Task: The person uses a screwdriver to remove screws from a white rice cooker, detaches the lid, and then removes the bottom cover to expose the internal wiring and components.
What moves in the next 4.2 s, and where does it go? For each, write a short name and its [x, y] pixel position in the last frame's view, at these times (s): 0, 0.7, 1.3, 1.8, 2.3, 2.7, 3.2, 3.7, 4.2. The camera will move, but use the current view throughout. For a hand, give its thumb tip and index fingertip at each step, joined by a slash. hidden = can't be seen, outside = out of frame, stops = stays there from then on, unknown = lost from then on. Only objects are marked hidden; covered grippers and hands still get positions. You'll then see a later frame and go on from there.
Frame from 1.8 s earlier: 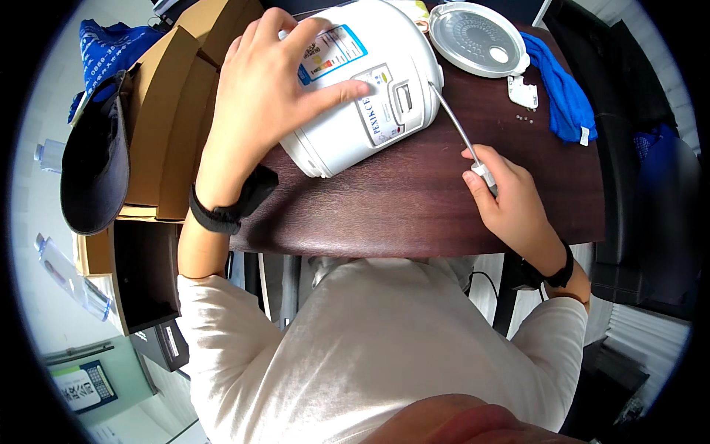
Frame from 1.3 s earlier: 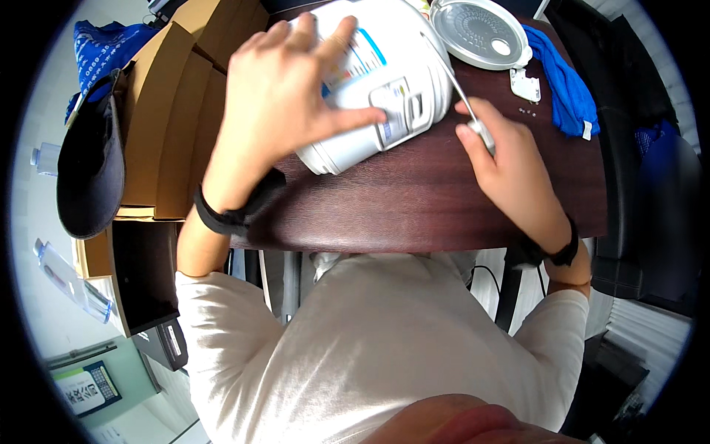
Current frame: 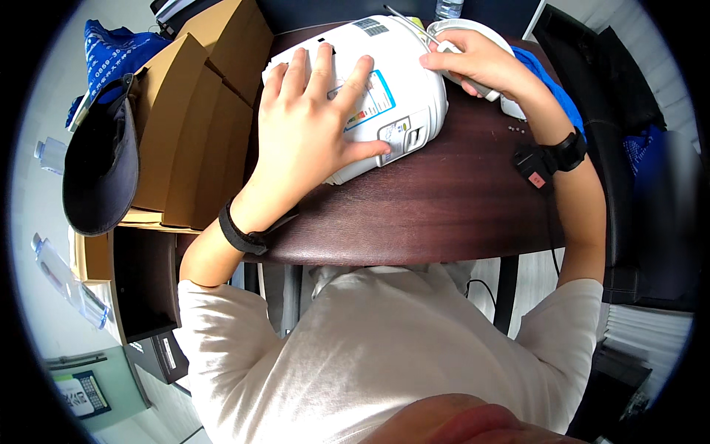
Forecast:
white rice cooker body: [357, 98] [361, 99] [353, 105] [336, 75] [339, 78] [341, 83] [342, 78] [335, 76] [336, 72]
gray and white screwdriver: [443, 46] [471, 67] [445, 80] [443, 74] [437, 169] [432, 163] [431, 125] [438, 89] [432, 85]
round white plastic bottom cover: [436, 73] [441, 92] [429, 97] [405, 61] [402, 63] [405, 66] [404, 52] [399, 42] [398, 35]
left hand: [380, 147]/[373, 59] [375, 164]/[349, 70] [304, 111]/[309, 74] [320, 88]/[294, 45] [332, 54]/[317, 15] [343, 64]/[329, 16] [357, 74]/[327, 14] [364, 66]/[329, 11] [373, 66]/[349, 9]
right hand: [420, 60]/[434, 64] [452, 63]/[454, 80] [419, 111]/[422, 76] [431, 58]/[417, 60] [432, 172]/[423, 173] [426, 166]/[414, 161] [419, 125]/[412, 124] [422, 91]/[429, 108] [414, 83]/[429, 103]

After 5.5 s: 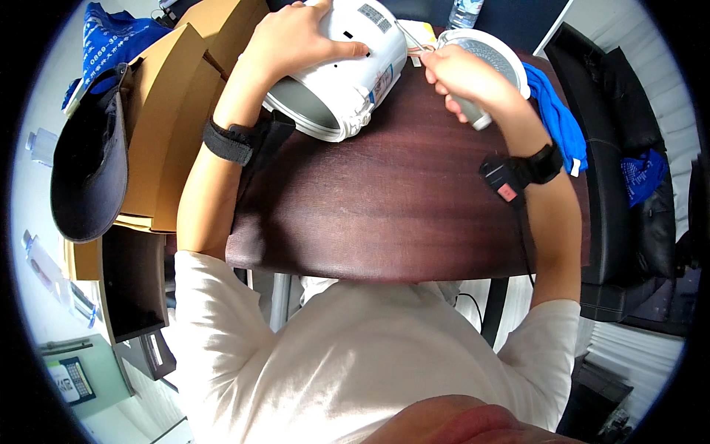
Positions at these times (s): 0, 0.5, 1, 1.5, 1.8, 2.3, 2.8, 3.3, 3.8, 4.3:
white rice cooker body: [335, 70] [336, 72] [337, 69] [339, 67] [333, 66] [336, 63] [320, 60] [331, 53] [330, 51] [323, 52]
gray and white screwdriver: [442, 69] [471, 64] [476, 41] [432, 89] [439, 84] [435, 103] [421, 112] [407, 102] [374, 94] [394, 97]
round white plastic bottom cover: [396, 24] [405, 27] [401, 29] [403, 29] [397, 29] [390, 36] [378, 42] [383, 37] [385, 40] [378, 30]
left hand: [361, 55]/[325, 0] [378, 66]/[347, 3] [354, 61]/outside [359, 61]/outside [353, 61]/outside [331, 49]/[324, 1] [299, 35]/outside [344, 71]/[313, 4] [350, 64]/outside [338, 32]/[299, 2]
right hand: [423, 55]/[435, 80] [443, 51]/[465, 73] [455, 43]/[480, 52] [420, 80]/[427, 103] [417, 69]/[427, 93] [420, 84]/[435, 119] [403, 93]/[421, 126] [390, 65]/[396, 101] [370, 58]/[360, 80] [379, 67]/[379, 94]

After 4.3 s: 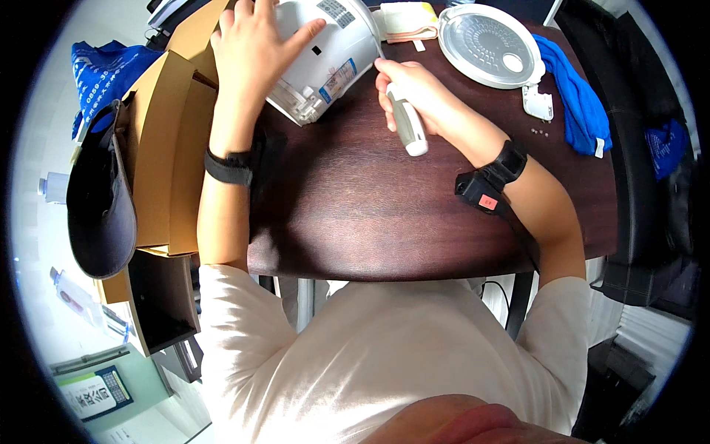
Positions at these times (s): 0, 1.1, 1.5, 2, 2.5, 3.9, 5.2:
white rice cooker body: [313, 53] [301, 54] [297, 58] [294, 62] [298, 64] [275, 38] [280, 38]
gray and white screwdriver: [395, 91] [431, 42] [453, 50] [458, 60] [449, 69] [481, 171] [462, 137]
round white plastic bottom cover: [369, 20] [368, 12] [400, 22] [401, 35] [402, 31] [412, 125] [401, 90]
left hand: [323, 30]/[277, 5] [323, 66]/[301, 2] [321, 89]/[297, 9] [318, 114]/[286, 30] [320, 107]/[295, 28] [283, 59]/[254, 19] [289, 28]/[233, 10]
right hand: [375, 60]/[379, 91] [410, 9]/[417, 36] [418, 20]/[444, 49] [428, 41]/[448, 63] [440, 49]/[438, 68] [458, 151]/[468, 177] [444, 110]/[442, 131]

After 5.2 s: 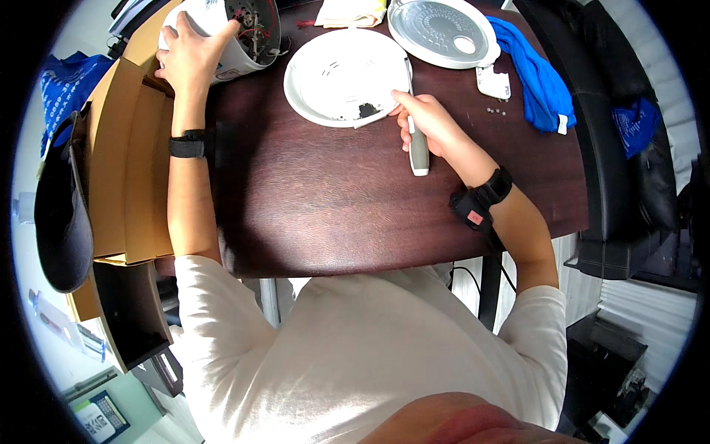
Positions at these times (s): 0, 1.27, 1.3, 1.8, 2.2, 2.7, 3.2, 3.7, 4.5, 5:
white rice cooker body: [227, 36] [234, 53] [234, 54] [242, 71] [240, 79] [255, 78] [248, 82] [243, 84] [272, 81] [266, 80]
gray and white screwdriver: [414, 120] [451, 34] [462, 33] [477, 27] [411, 20] [402, 31] [432, 31] [426, 12] [302, 5] [298, 5]
round white plastic bottom cover: [347, 78] [356, 27] [364, 23] outside [346, 5] [342, 9] outside stops
left hand: [236, 25]/[183, 12] [173, 27]/[173, 12] [171, 29]/[171, 14] [162, 61]/[167, 46] [163, 75]/[170, 59] [190, 97]/[195, 79] [198, 99]/[180, 90] [191, 51]/[197, 47] [217, 51]/[223, 37] [216, 54]/[218, 35]
right hand: [393, 95]/[393, 116] [419, 17]/[423, 28] [429, 9]/[435, 21] outside/[456, 10] outside/[388, 9] [372, 15]/[382, 28] [431, 37]/[413, 19] [461, 41]/outside outside outside

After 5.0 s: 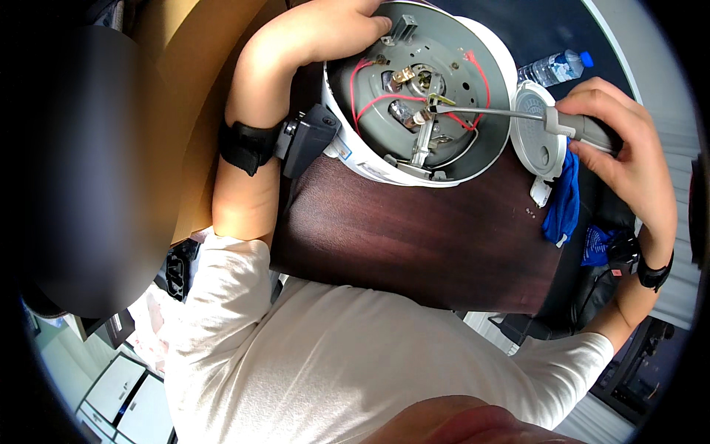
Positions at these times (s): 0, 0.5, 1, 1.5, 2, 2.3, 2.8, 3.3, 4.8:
gray and white screwdriver: [546, 120] [547, 122] [526, 66] [520, 43] [540, 133] [542, 131] [541, 132] [537, 121] [416, 162]
left hand: [386, 22]/outside [410, 37]/[417, 2] [522, 86]/[545, 58] [531, 46]/[535, 34] [433, 18]/[438, 10] [370, 24]/[369, 1] [367, 25]/[363, 0] [357, 27]/outside [381, 34]/[374, 4]
right hand: [584, 150]/[570, 112] [579, 146]/[574, 116] outside/[551, 11] outside [585, 143]/[588, 137] [572, 144]/[585, 142] [577, 144]/[586, 139] [571, 139]/[582, 131] [486, 183]/[497, 130]

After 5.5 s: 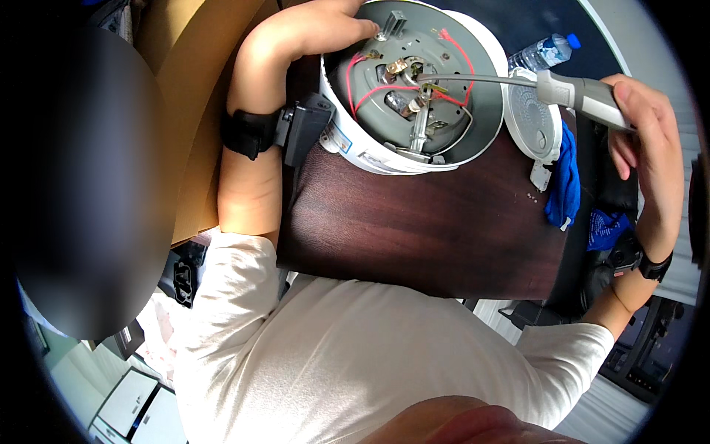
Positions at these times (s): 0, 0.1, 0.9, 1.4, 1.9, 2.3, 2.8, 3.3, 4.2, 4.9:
gray and white screwdriver: [539, 85] [538, 93] [535, 89] [535, 89] [528, 62] [521, 53] [504, 44] [526, 49] [530, 83] [528, 82]
right hand: [614, 80]/[596, 92] [616, 81]/[598, 86] [574, 80]/[588, 78] [568, 72]/[601, 106] [563, 61]/[587, 77] [562, 56]/[579, 62] [563, 54]/[569, 48] [587, 62]/[583, 42] [601, 99]/[596, 63] [605, 90]/[597, 47]

